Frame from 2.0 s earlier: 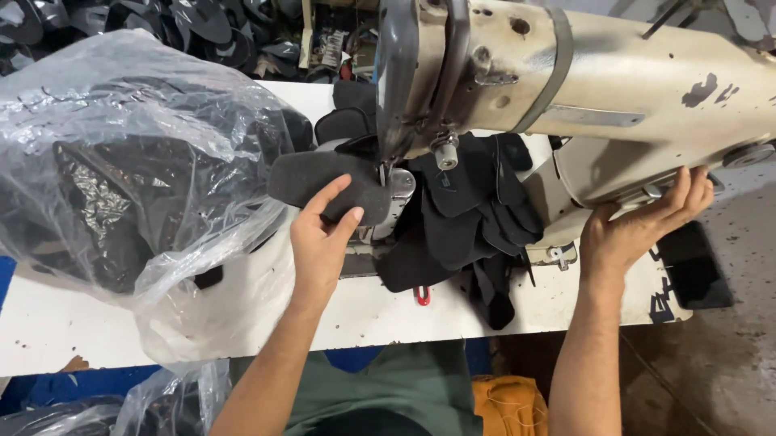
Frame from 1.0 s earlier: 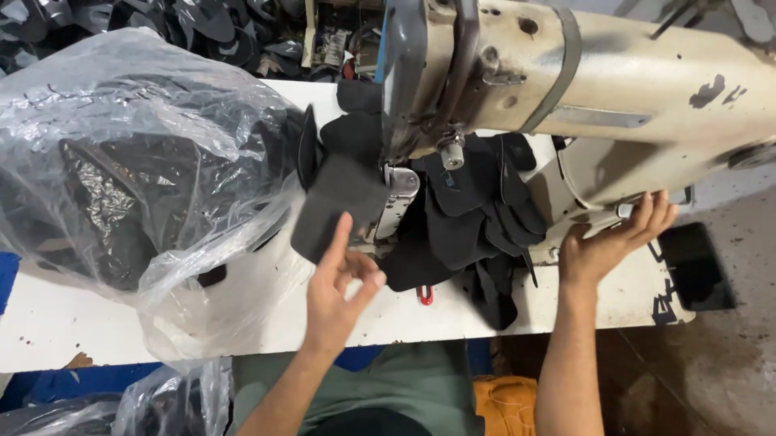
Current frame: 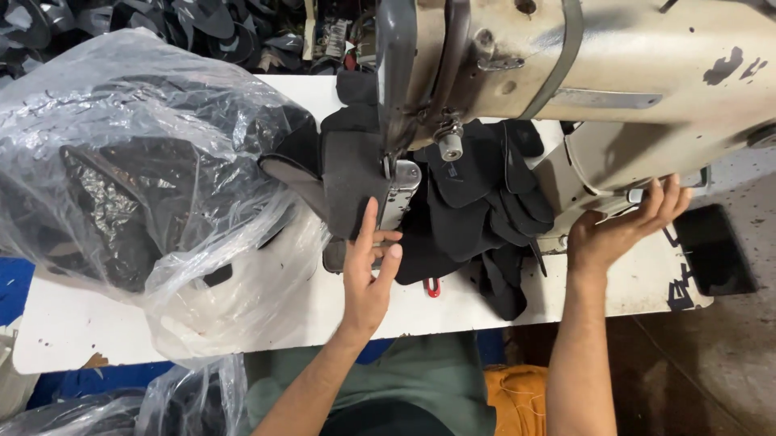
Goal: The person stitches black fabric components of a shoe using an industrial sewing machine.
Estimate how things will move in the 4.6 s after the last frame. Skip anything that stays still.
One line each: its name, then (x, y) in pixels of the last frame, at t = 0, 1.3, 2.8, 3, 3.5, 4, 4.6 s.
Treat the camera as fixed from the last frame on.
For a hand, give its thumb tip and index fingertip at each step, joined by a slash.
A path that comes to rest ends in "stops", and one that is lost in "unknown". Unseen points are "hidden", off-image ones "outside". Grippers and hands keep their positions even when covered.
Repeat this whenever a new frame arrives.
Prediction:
dark grey layered shoe tongue: (355, 182) (354, 131) stops
black shoe tongue with logo: hidden (379, 303) (391, 314) (393, 288) hidden hidden hidden
dark grey foam lining piece: hidden hidden (364, 267) (368, 276) (368, 277) (346, 222) (347, 174)
metal sewing machine reverse lever: (661, 191) hidden hidden hidden hidden (681, 175) (681, 175)
left hand: (395, 247)/(371, 202) (259, 238)/(251, 229) (328, 292)/(340, 279) (358, 303)/(360, 289) (357, 303)/(358, 286) (356, 263)/(354, 225) (344, 206)/(346, 174)
right hand: (606, 194)/(664, 175) (401, 339)/(406, 332) (401, 297)/(393, 286) (401, 295)/(392, 285) (392, 298)/(388, 286) (386, 239)/(392, 198) (440, 201)/(449, 166)

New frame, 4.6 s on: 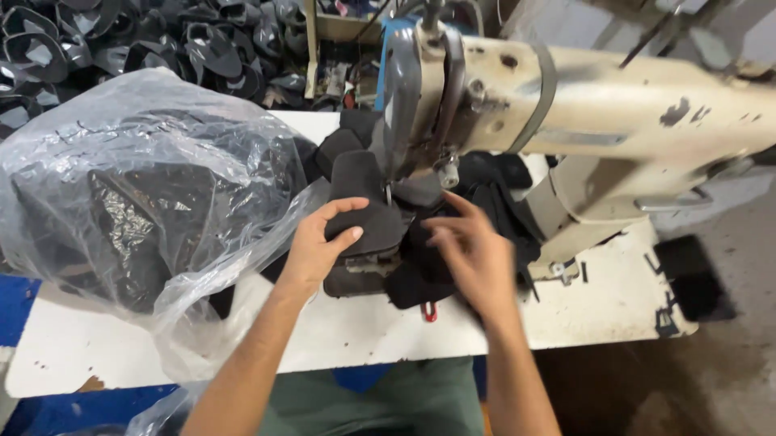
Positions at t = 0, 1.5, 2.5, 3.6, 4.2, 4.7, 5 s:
dark grey foam lining piece: (364, 203) (347, 221) (342, 189) (360, 214) (372, 166) (374, 172) (374, 172)
black shoe tongue with logo: hidden (448, 238) (448, 238) (448, 238) (448, 238) (358, 297) (367, 311)
metal sewing machine reverse lever: (673, 203) (649, 222) (666, 203) (656, 201) (673, 209) stops
left hand: (361, 233)/(363, 204) (373, 252)/(367, 218) (378, 218)/(360, 184) (423, 274)/(383, 220) (371, 218)/(348, 178) (364, 337)/(350, 305) (313, 282)/(309, 276)
right hand: (452, 229)/(460, 197) (598, 216)/(657, 202) (621, 226)/(676, 189) (607, 220)/(665, 185) (495, 255)/(482, 224) (375, 343)/(362, 315) (384, 327)/(391, 310)

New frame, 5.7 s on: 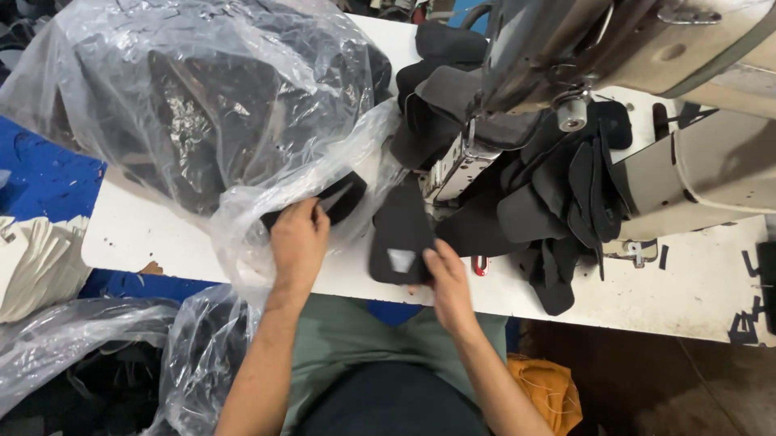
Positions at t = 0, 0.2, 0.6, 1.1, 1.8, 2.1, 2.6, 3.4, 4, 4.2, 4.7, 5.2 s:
black shoe tongue with logo: (401, 236) (333, 206) (404, 240) (437, 258) hidden hidden hidden hidden hidden hidden hidden hidden
dark grey foam lining piece: (325, 203) (278, 213) (361, 216) (410, 243) (410, 242) (418, 242) (428, 166) (435, 124) (436, 103) (430, 96) (408, 146) (413, 128)
metal sewing machine reverse lever: outside outside outside outside outside outside outside (770, 210) outside outside stops
left hand: (325, 213)/(321, 204) (287, 228)/(283, 210) (356, 261)/(335, 229) (405, 283)/(404, 259) (409, 283)/(406, 258) (402, 279)/(400, 250) (431, 203)/(432, 162) (419, 162)/(434, 135) (424, 145)/(432, 108) (426, 136)/(426, 98) (428, 194)/(424, 151) (444, 165)/(430, 124)
right hand: (423, 250)/(411, 241) (360, 214)/(356, 204) (409, 253)/(409, 242) (437, 271)/(429, 261) (431, 265)/(426, 258) (438, 264)/(430, 256) (464, 180)/(488, 137) (685, 197)/(760, 196) (719, 210)/outside (723, 203)/outside (698, 189)/outside (719, 214)/outside

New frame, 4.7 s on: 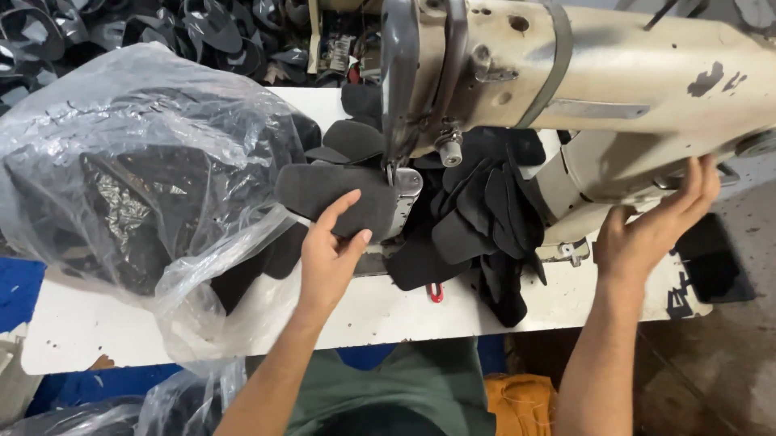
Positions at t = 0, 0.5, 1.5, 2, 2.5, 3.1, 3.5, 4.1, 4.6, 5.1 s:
dark grey foam lining piece: (337, 197) (339, 181) (362, 207) (369, 196) (362, 161) stops
black shoe tongue with logo: hidden hidden hidden hidden hidden (388, 263) (374, 300) (375, 287) (388, 276) (391, 277)
dark grey foam lining piece: (239, 279) (239, 279) (239, 279) (239, 279) (239, 279) (239, 279) (239, 279) (327, 281) (365, 288) (369, 287)
metal sewing machine reverse lever: (685, 180) (689, 183) (683, 184) (674, 207) (682, 187) stops
left hand: (369, 236)/(359, 198) (380, 207)/(361, 173) (423, 276)/(384, 221) (429, 259)/(391, 208) (365, 249)/(342, 211) (386, 299)/(375, 264) (326, 294)/(324, 272) (313, 297)/(315, 280) (351, 310)/(347, 296) (357, 311)/(353, 296)
right hand: (609, 195)/(684, 169) (631, 215)/(692, 169) (629, 202)/(692, 171) (610, 201)/(668, 189) (548, 212)/(558, 187) (406, 327)/(401, 316) (394, 308)/(393, 289) (403, 302)/(395, 291) (401, 303)/(391, 290) (395, 300)/(390, 287)

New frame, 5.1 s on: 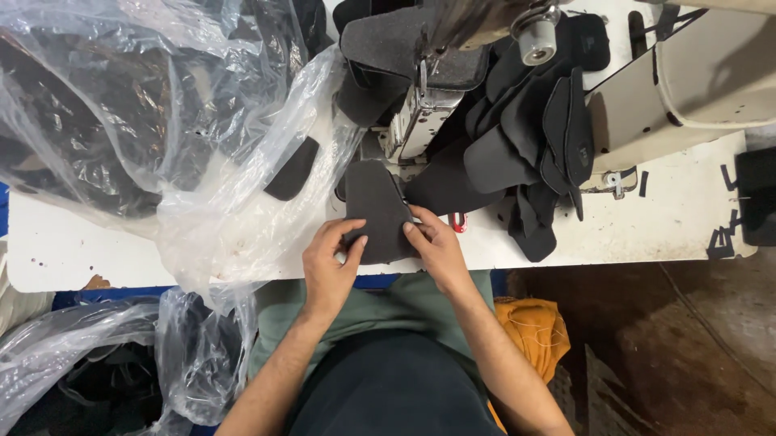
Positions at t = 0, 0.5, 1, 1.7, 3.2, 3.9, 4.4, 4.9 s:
dark grey foam lining piece: (377, 212) (373, 171) (371, 72) (363, 47) (331, 60) (365, 123) (377, 117) (396, 84)
left hand: (364, 239)/(359, 222) (383, 223)/(383, 181) (364, 128)/(370, 74) (359, 102)/(369, 52) (393, 109)/(370, 49) (432, 206)/(380, 127) (453, 200)/(402, 124) (443, 188)/(396, 117)
right hand: (405, 225)/(399, 209) (417, 187)/(411, 158) (472, 111)/(506, 47) (704, 105)/outside (707, 130)/outside (683, 116)/outside (713, 127)/outside (685, 116)/outside

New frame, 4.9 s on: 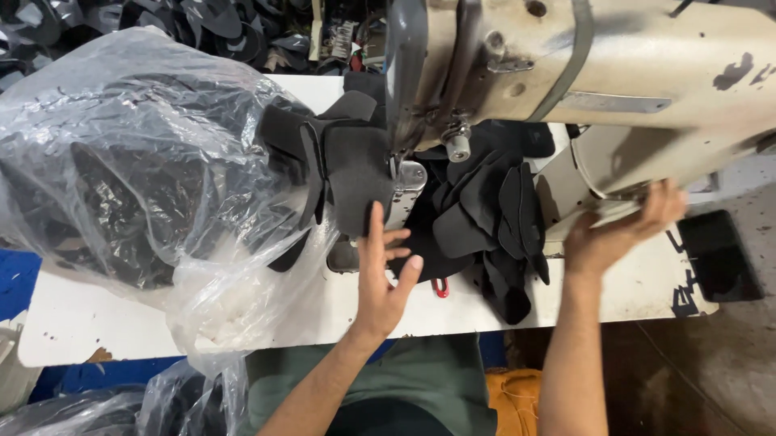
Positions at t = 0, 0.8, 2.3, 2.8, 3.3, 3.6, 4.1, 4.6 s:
dark grey foam lining piece: (359, 179) (348, 153) stops
black shoe tongue with logo: hidden (505, 224) (531, 284) (483, 227) (381, 336) (390, 311) hidden hidden
dark grey foam lining piece: (287, 251) (287, 251) (267, 241) (273, 262) (357, 276) (362, 287) (365, 289) (362, 256)
metal sewing machine reverse lever: (677, 190) (678, 170) stops
left hand: (412, 253)/(371, 201) (365, 297)/(356, 268) (266, 264)/(228, 251) (259, 280)/(251, 270) (338, 318)/(337, 298) (349, 326)/(350, 307) (351, 328)/(353, 308) (364, 292)/(369, 263)
right hand: (600, 190)/(658, 175) (506, 221)/(518, 207) (523, 293)/(532, 275) (498, 242)/(502, 229) (395, 310)/(396, 284) (397, 311)/(387, 285) (389, 312)/(388, 286) (397, 275)/(391, 249)

